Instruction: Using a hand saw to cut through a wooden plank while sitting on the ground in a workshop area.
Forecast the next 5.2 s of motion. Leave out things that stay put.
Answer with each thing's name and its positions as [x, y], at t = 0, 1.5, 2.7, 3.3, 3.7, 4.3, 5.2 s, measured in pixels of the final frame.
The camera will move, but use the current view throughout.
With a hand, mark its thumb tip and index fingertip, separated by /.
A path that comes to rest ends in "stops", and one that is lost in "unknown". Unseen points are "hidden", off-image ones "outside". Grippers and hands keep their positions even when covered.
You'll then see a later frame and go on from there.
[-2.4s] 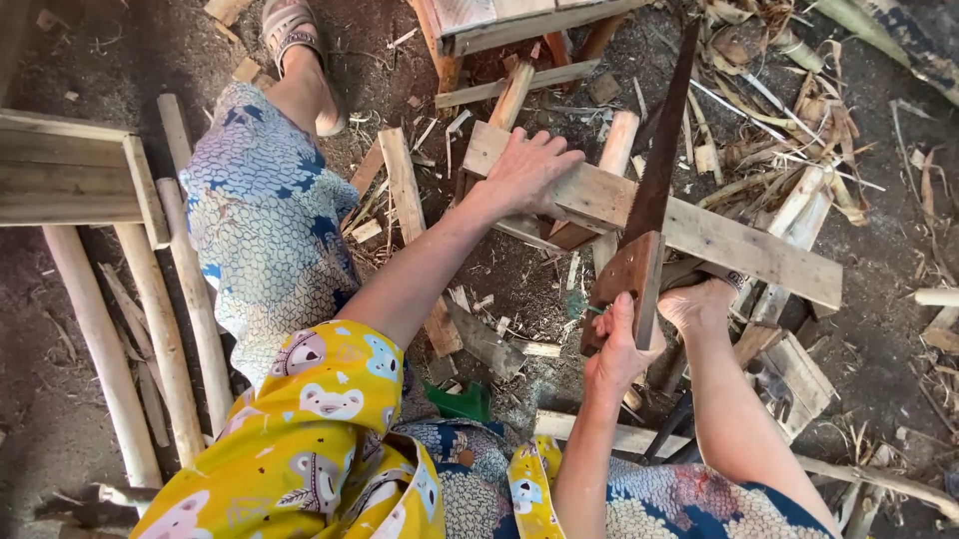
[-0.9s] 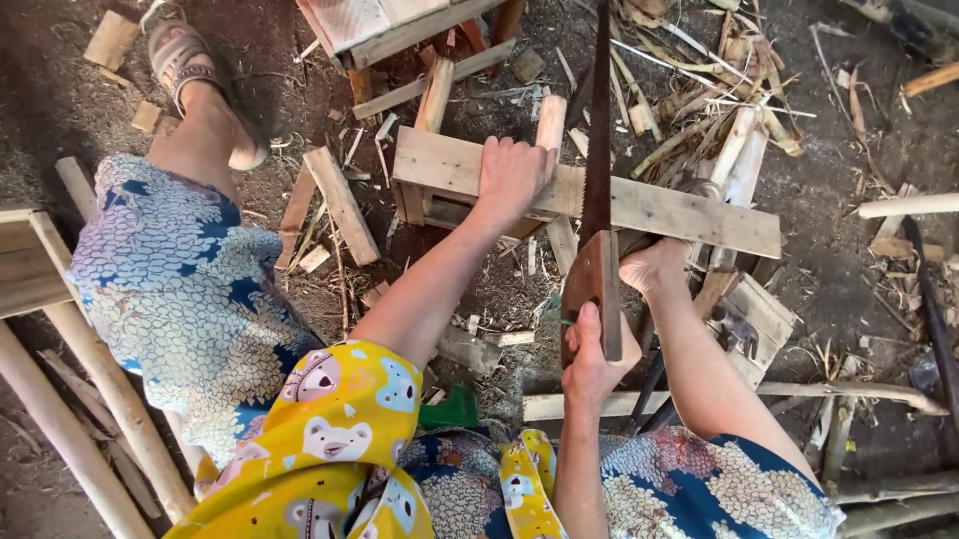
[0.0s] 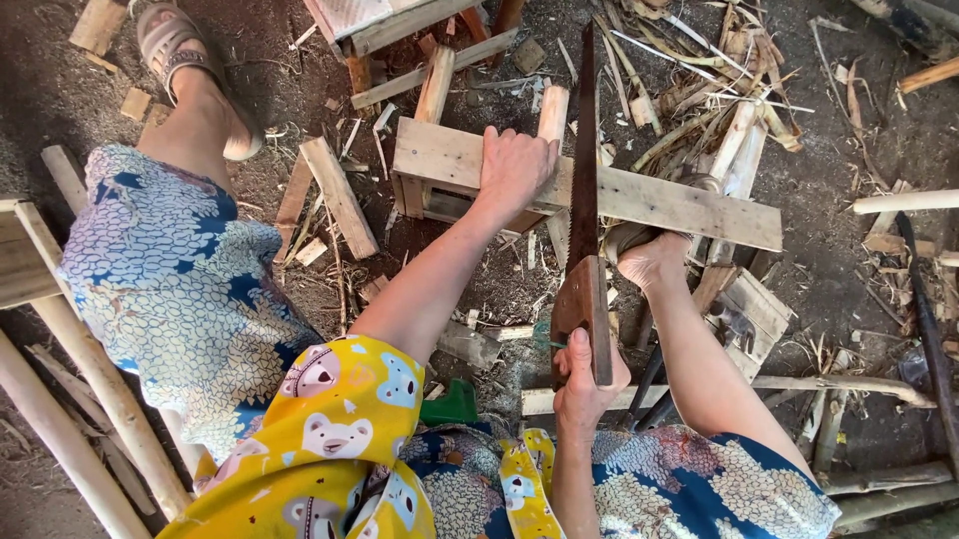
hand saw with wooden handle: [583, 232] [582, 208] [576, 274] [582, 190] [585, 190] [580, 248] [595, 245]
right hand: [678, 213]/[652, 210] [679, 228]/[658, 219] [667, 220]/[649, 215] [671, 211]/[649, 210] [672, 218]/[653, 213] [567, 356]/[568, 351] [586, 357]/[585, 357]

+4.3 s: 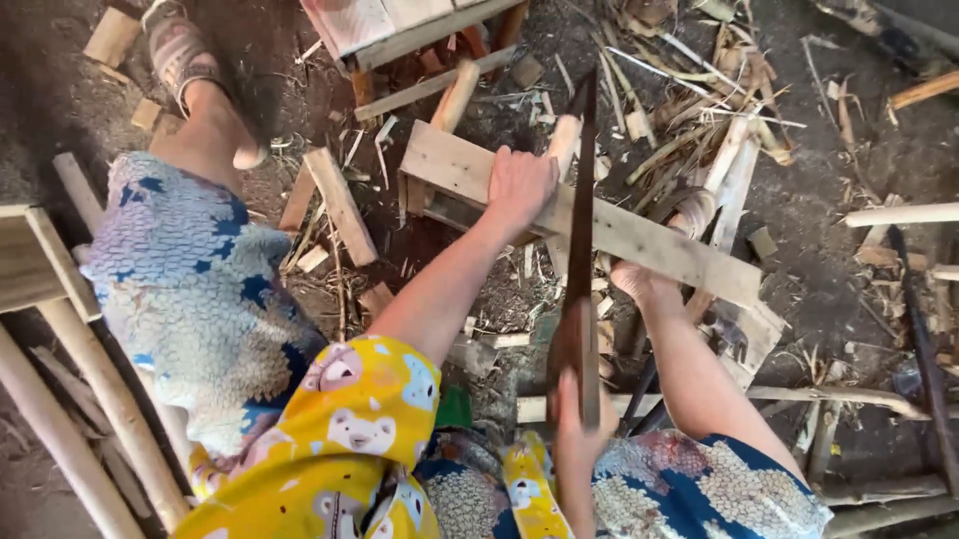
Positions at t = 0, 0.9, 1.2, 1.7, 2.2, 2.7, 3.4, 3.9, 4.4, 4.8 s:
hand saw with wooden handle: [578, 266] [593, 264] [582, 271] [582, 224] [592, 208] [581, 275] [589, 207] [583, 302] [588, 315] [587, 320]
wooden plank on a small stool frame: [569, 214] [574, 202] [571, 203] [568, 204] [577, 201] [565, 201] [576, 198] [570, 192] [582, 194] [584, 191]
left hand: [551, 164]/[537, 188] [556, 166]/[537, 181] [556, 160]/[536, 187] [562, 162]/[548, 181] [553, 157]/[538, 188] [547, 162]/[537, 187] [551, 159]/[539, 187] [548, 153]/[535, 157] [537, 221]/[530, 148] [530, 218]/[533, 153]
right hand: [564, 373]/[565, 369] [583, 375]/[582, 375] [578, 384]/[577, 382] [585, 323]/[577, 342] [587, 315]/[589, 308] [590, 378]/[591, 370] [578, 316]/[577, 315] [581, 418]/[582, 412] [577, 427]/[578, 423] [574, 431]/[574, 428]

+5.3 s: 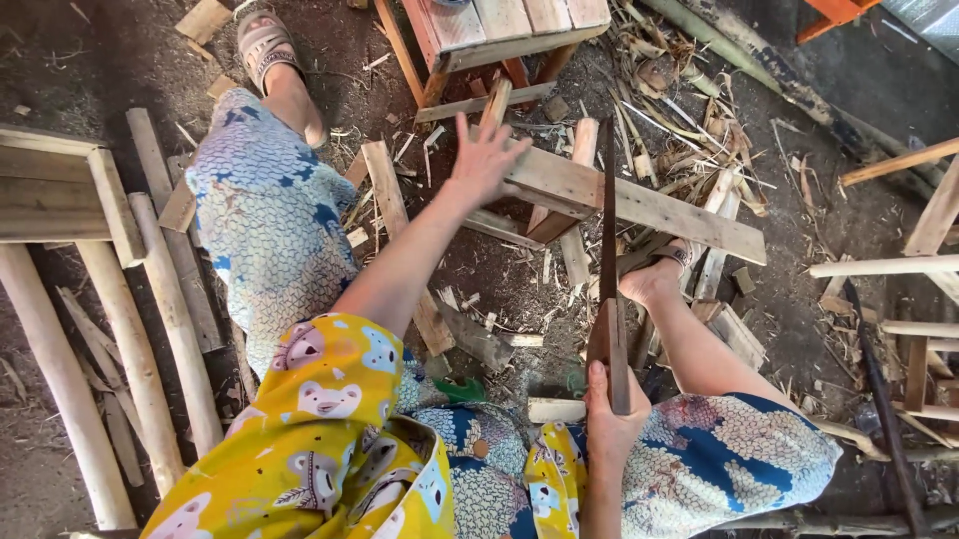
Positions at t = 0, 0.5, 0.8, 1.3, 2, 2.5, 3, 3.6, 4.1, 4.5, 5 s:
hand saw with wooden handle: [608, 275] [622, 269] [616, 268] [617, 257] [615, 270] [606, 268] [603, 263] [602, 284] [602, 274] [593, 269] [593, 263]
left hand: [516, 194]/[531, 134] [497, 170]/[486, 105] [500, 166]/[489, 114] [481, 172]/[486, 105] [471, 140]/[499, 106] [576, 160]/[559, 164] [581, 153]/[562, 173] [576, 166]/[557, 189] stops
right hand: [594, 366]/[590, 373] [608, 355]/[605, 367] [606, 347]/[603, 364] [604, 346]/[604, 351] [610, 365]/[610, 363] [601, 368]/[598, 372] [593, 365]/[584, 357] [591, 393]/[595, 378] [597, 369]/[597, 364] [591, 357]/[578, 376] [584, 319]/[573, 342]

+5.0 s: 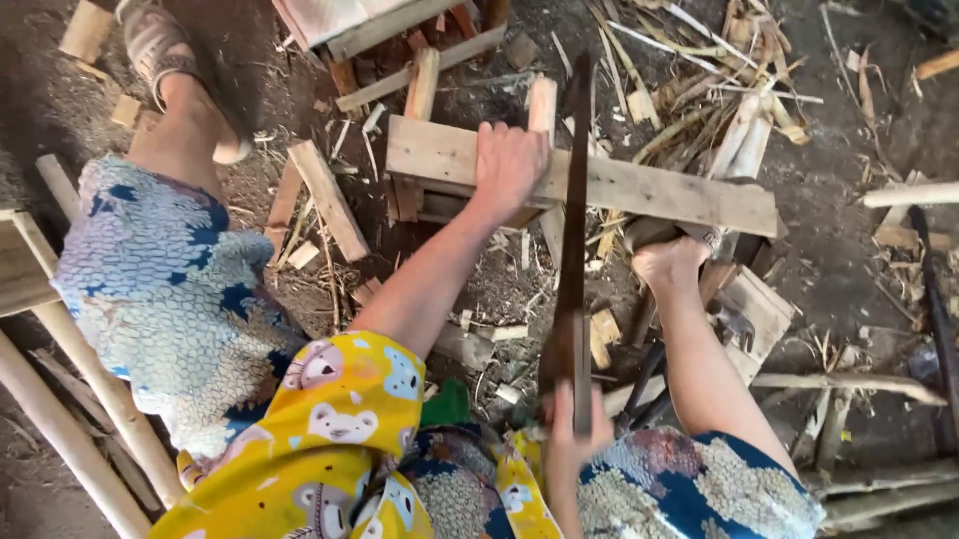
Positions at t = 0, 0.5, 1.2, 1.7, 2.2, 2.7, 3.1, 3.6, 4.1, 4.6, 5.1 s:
hand saw with wooden handle: [572, 269] [580, 223] [582, 288] [587, 289] [585, 247] [582, 290] [579, 277] [584, 300] [595, 301] [588, 209] [598, 289]
left hand: [544, 137]/[531, 164] [536, 150]/[531, 177] [556, 139]/[541, 136] [550, 139]/[531, 167] [544, 133]/[529, 172] [539, 139]/[528, 172] [536, 148]/[530, 169] [534, 148]/[530, 174] [558, 140]/[543, 151] [559, 136]/[544, 157] [550, 147]/[538, 160]
right hand: [566, 338]/[555, 365] [692, 220]/[687, 220] [673, 281]/[656, 259] [587, 417]/[587, 420] [577, 363]/[572, 371] [580, 386]/[576, 391] [576, 371]/[574, 360] [582, 378]/[578, 380] [592, 422]/[585, 429] [585, 313]/[579, 339] [596, 420]/[592, 430]

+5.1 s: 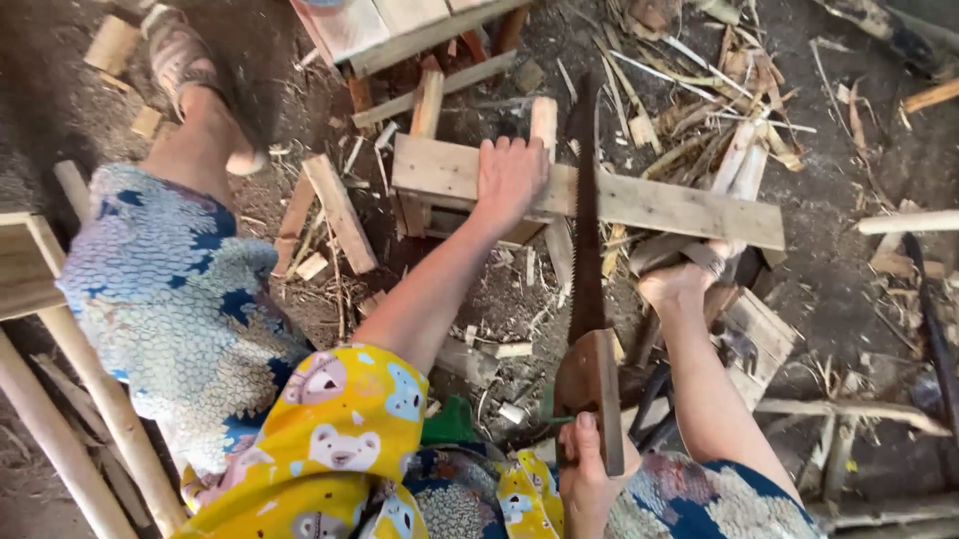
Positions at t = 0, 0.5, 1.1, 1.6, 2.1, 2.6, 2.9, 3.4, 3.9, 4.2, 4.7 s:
hand saw with wooden handle: [587, 290] [620, 278] [590, 267] [574, 257] [579, 285] [587, 283] [584, 184] [589, 250] [586, 276] [584, 291] [579, 194]
wooden plank on a small stool frame: [572, 192] [570, 187] [572, 187] [570, 187] [568, 185] [565, 180] [570, 177] [569, 180] [563, 174] [570, 189] [565, 181]
left hand: [541, 153]/[530, 166] [568, 173]/[530, 143] [543, 155]/[526, 156] [545, 151]/[526, 174] [546, 141]/[531, 178] [548, 138]/[531, 169] [547, 137]/[534, 173] [546, 134]/[530, 168] [535, 139]/[526, 174] [547, 146]/[535, 180] [544, 143]/[528, 177]
right hand: [585, 420]/[581, 430] [597, 402]/[592, 411] [578, 386]/[574, 393] [568, 373]/[564, 381] [572, 413]/[565, 420] [595, 401]/[589, 405] [590, 299]/[589, 307] [596, 359]/[596, 359] [595, 401]/[592, 408] [584, 404]/[577, 414] [575, 306]/[573, 314]

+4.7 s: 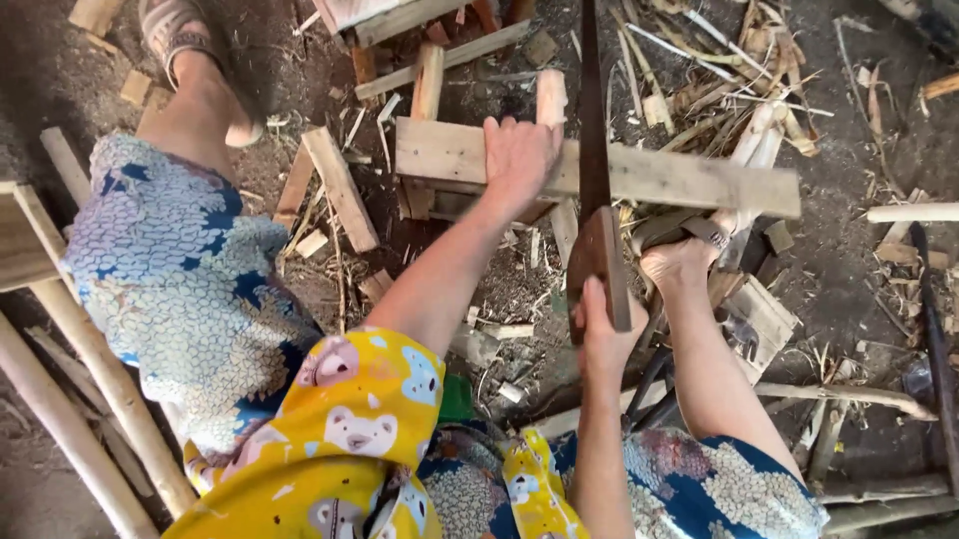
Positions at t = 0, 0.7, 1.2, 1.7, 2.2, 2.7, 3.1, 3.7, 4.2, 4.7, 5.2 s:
hand saw with wooden handle: [595, 184] [589, 292] [585, 246] [588, 268] [584, 268] [581, 267] [578, 259] [577, 260] [590, 228] [596, 203] [583, 273]
left hand: [560, 130]/[541, 164] [558, 130]/[536, 168] [559, 131]/[542, 168] [555, 131]/[538, 142] [511, 192]/[544, 128] [523, 204]/[534, 139] [531, 203]/[540, 147] [530, 189]/[543, 152] [547, 198]/[547, 143] [532, 194]/[548, 152] [530, 188]/[538, 138]
right hand: [586, 299]/[583, 306] [580, 404]/[572, 411] [573, 355]/[567, 360] [572, 382]/[568, 392] [570, 378]/[569, 383] [569, 398]/[566, 374] [573, 370]/[554, 381] [573, 368]/[560, 382] [583, 342]/[568, 355] [581, 316]/[569, 341] [595, 382]/[579, 400]

